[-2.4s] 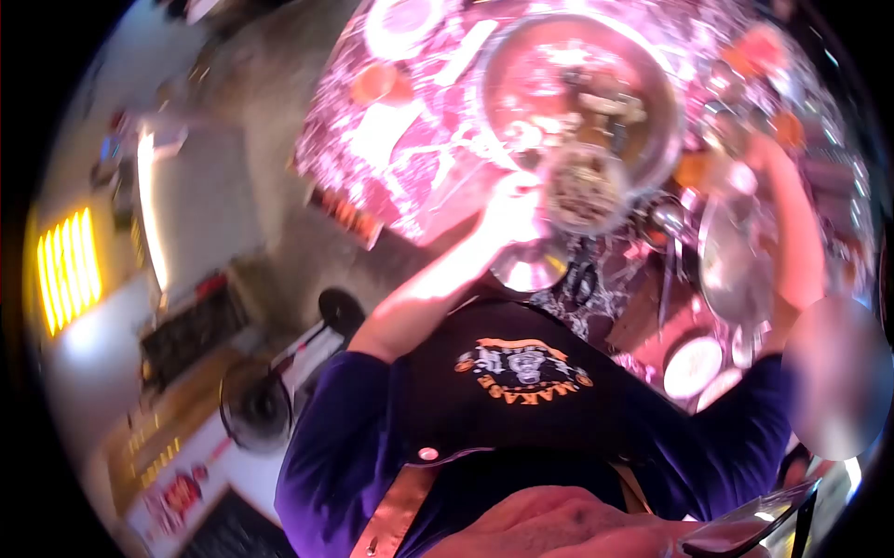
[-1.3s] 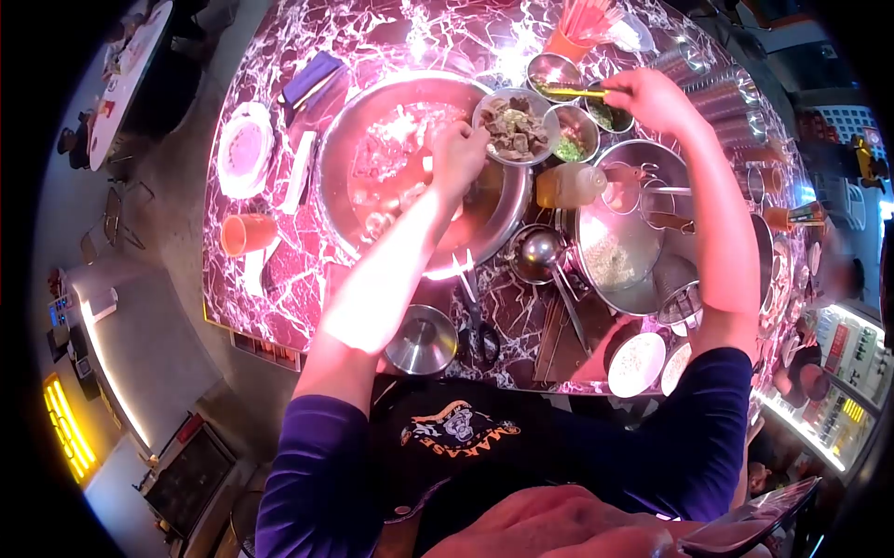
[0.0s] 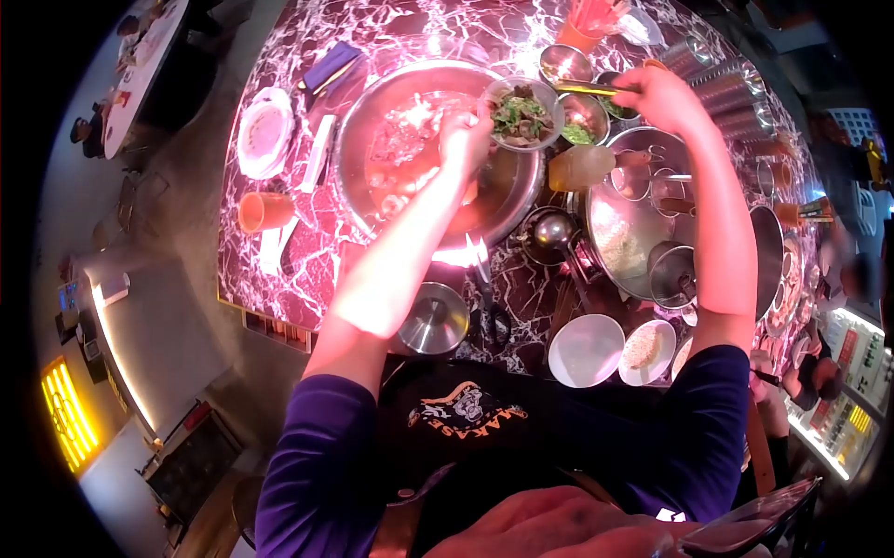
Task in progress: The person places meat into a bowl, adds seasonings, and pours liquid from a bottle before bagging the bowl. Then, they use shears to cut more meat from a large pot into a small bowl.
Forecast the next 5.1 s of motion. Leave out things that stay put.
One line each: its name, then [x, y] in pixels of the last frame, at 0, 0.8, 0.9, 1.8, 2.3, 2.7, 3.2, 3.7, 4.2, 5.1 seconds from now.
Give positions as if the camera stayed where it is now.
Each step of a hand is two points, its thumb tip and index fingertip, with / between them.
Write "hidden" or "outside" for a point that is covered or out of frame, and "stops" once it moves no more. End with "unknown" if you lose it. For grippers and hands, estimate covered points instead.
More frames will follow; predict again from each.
clear plastic takeaway bowl: [521, 114] [316, 283] stops
squeeze bottle of amber liquid: [581, 167] [581, 167] [579, 164] [373, 319] [421, 277] [589, 158] [579, 170] stops
clear plastic lid: hidden hidden hidden hidden hidden hidden hidden hidden outside [419, 532]
left hand: [487, 115]/[483, 131] [307, 306]/[309, 313] [307, 300]/[310, 307] [280, 292]/[279, 286] [290, 291]/[290, 276] [293, 305]/[289, 287] [285, 307]/[284, 289] [305, 321]/[307, 310] [293, 310]/[291, 288] [301, 351]/[303, 342]
right hand: [617, 96]/[619, 85] [596, 186]/[628, 183] [564, 178]/[616, 176] [335, 339]/[343, 303] [398, 300]/[410, 281] [577, 157]/[615, 170] [458, 398]/[462, 397] outside outside [411, 534]/[416, 536]

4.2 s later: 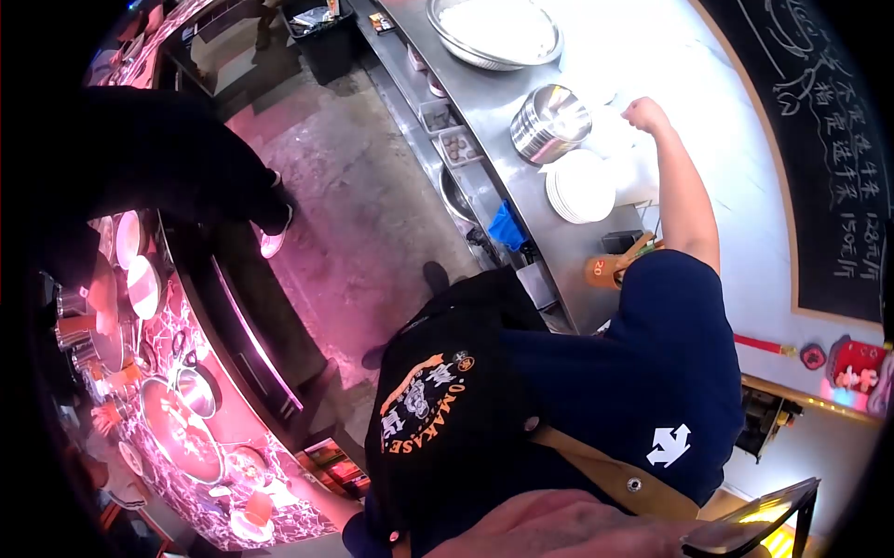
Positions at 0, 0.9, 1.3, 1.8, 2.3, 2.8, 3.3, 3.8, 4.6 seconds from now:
clear plastic takeaway bowl: [244, 466] [244, 466] [244, 466] [255, 474] [233, 473] [243, 527] [248, 527] stops
clear plastic lid: [615, 123] [312, 261] [239, 475] [254, 476] [232, 475] [243, 527] [248, 528] stops
wrapped chopsticks: hidden hidden hidden hidden hidden hidden [98, 413] [148, 510] outside
left hand: [293, 469]/[288, 474] [309, 455]/[306, 454] [275, 472]/[271, 469] [256, 487]/[253, 484] [240, 495]/[236, 490] [248, 540]/[248, 537] [261, 538]/[262, 534] [264, 522]/[264, 517] [278, 537]/[284, 534]
right hand: [625, 111]/[631, 114] [324, 266]/[325, 255] [241, 486]/[237, 483] [262, 488]/[244, 492] [204, 493]/[189, 493] [107, 412]/[102, 400] [94, 415]/[90, 407] [134, 509]/[136, 507] outside

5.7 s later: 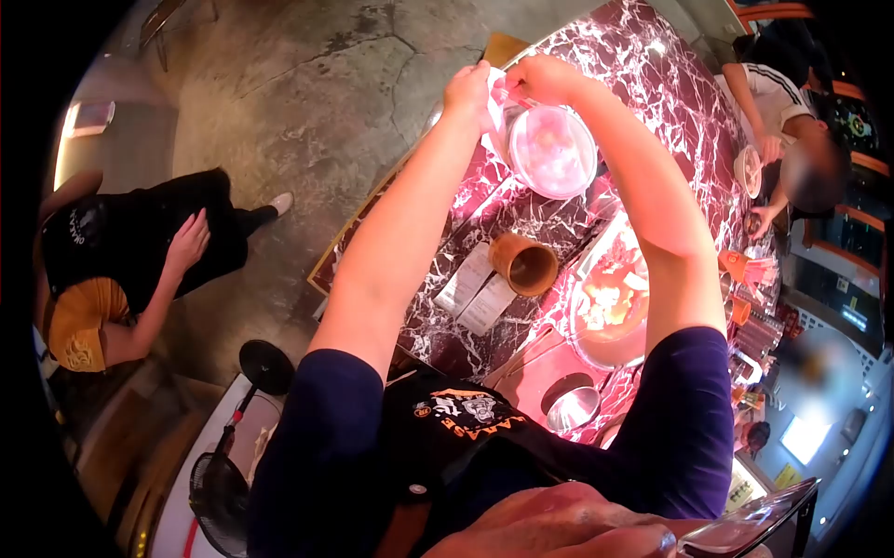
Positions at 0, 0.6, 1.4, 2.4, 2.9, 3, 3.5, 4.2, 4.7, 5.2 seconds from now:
white plastic bag: [503, 119] [545, 142] [563, 135] [589, 181] [558, 180] stops
paper order receipt: [487, 304] [487, 304] [487, 304] [487, 304] [487, 304] [487, 304] [525, 335] [575, 104] hidden hidden
left hand: [483, 64]/[488, 70] [525, 136]/[506, 105] [531, 119]/[506, 91] [637, 91]/[649, 61] unknown
right hand: [516, 95]/[512, 90] [587, 178]/[584, 182] [646, 148]/[644, 129] [744, 173]/[751, 144] unknown

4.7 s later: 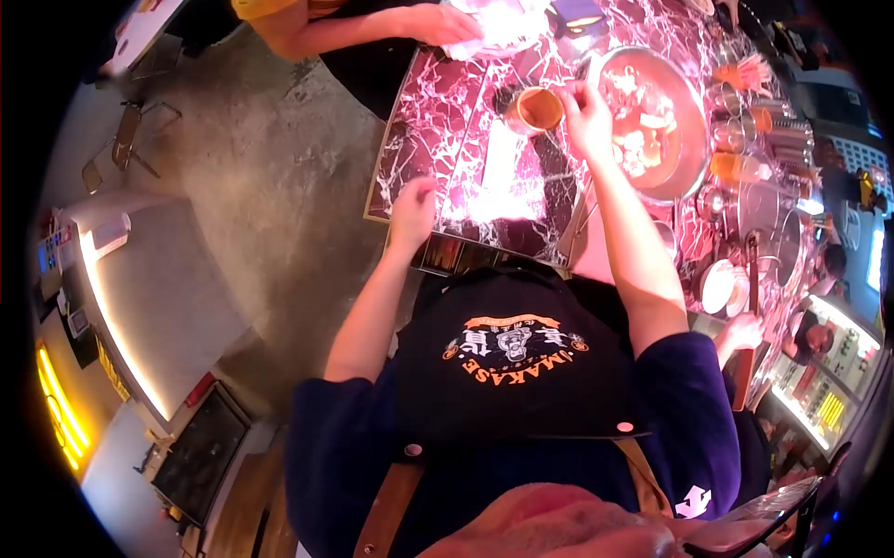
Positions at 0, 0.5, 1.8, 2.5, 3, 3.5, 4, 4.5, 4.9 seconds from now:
clear plastic takeaway bowl: hidden hidden [469, 554] [472, 542] [471, 541] [469, 540] [574, 472] [607, 252] [622, 248]
long metal tweezers: [581, 223] [581, 223] hidden hidden hidden hidden hidden hidden [600, 203]
left hand: [430, 192]/[431, 184] [479, 179]/[479, 170] [523, 362]/[524, 357] [520, 408]/[523, 404] [621, 364]/[622, 358] [692, 420]/[696, 419] [557, 414]/[558, 401] [587, 246]/[589, 238] [599, 216]/[592, 209]
right hand: [561, 94]/[567, 94] [567, 252]/[567, 250] outside [476, 548]/outside [473, 539]/[484, 550] outside [580, 479]/[597, 456] [662, 302]/[660, 297] [668, 265]/[676, 258]

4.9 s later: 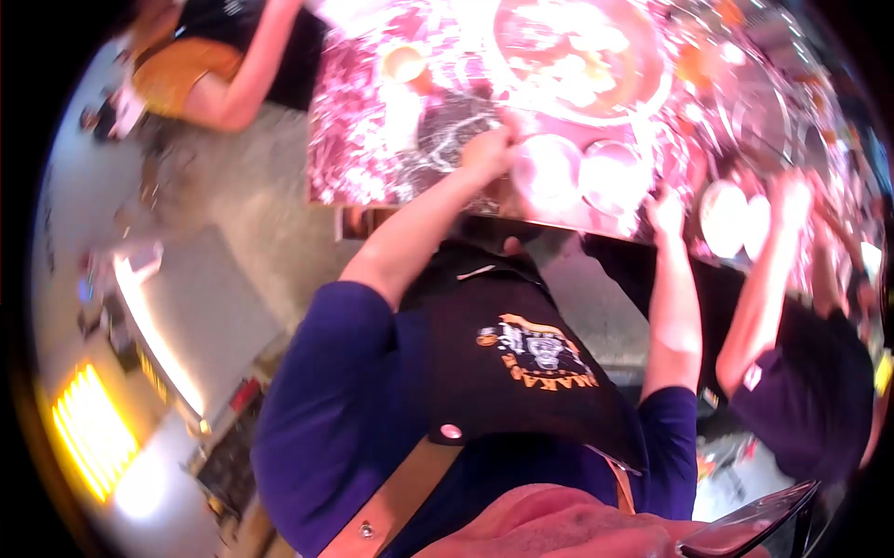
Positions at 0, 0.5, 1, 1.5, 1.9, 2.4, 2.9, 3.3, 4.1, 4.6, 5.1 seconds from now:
clear plastic takeaway bowl: [546, 173] [546, 173] [522, 224] [651, 411] [721, 385] [794, 279] [787, 230] [776, 232] stops
black-handled kitchen shears: [657, 181] [649, 169] [622, 284] [625, 411] [650, 434] [734, 398] [811, 317] [840, 244] [827, 276] [842, 267] [843, 255]
long metal tweezers: [508, 133] [492, 149] [493, 198] [689, 336] [735, 378] [801, 289] [803, 249] [800, 261] [800, 242] [822, 243] [826, 246]
left hand: [516, 147]/[510, 143] [490, 160]/[490, 158] [502, 224]/[496, 220] [659, 405]/[659, 399] [720, 386]/[715, 385] [798, 299]/[793, 296] [801, 259]/[794, 258] [799, 274]/[795, 266] [800, 259]/[796, 251] [822, 254]/[819, 245] [825, 252]/[822, 249]
right hand: [645, 195]/[656, 186] [640, 191]/[656, 179] [609, 309]/[616, 304] [615, 410]/[616, 412] [643, 430]/[640, 429] [722, 398]/[722, 399] [806, 321]/[809, 314] [839, 253]/[841, 245] [824, 285]/[825, 275] [841, 275]/[841, 267] [842, 265]/[844, 253]

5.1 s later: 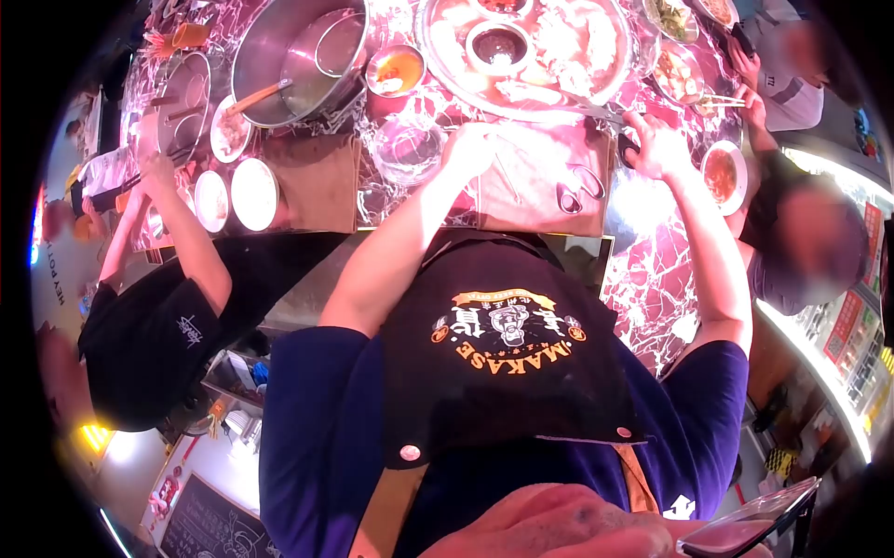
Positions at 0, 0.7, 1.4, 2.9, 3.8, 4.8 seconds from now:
black-handled kitchen shears: [612, 119] [594, 111] [587, 111] [577, 97] [562, 100] [551, 109]
long metal tweezers: [503, 121] [512, 127] [522, 115] [519, 109] [487, 96] [437, 93]
left hand: [492, 134]/[496, 132] [504, 158]/[508, 147] [512, 134]/[515, 130] [515, 131]/[518, 122] [482, 122]/[487, 110] [438, 99]/[443, 96]
right hand: [631, 149]/[630, 115] [622, 137]/[613, 108] [613, 144]/[607, 111] [607, 117]/[584, 85] [588, 118]/[573, 81] [572, 129]/[567, 95]

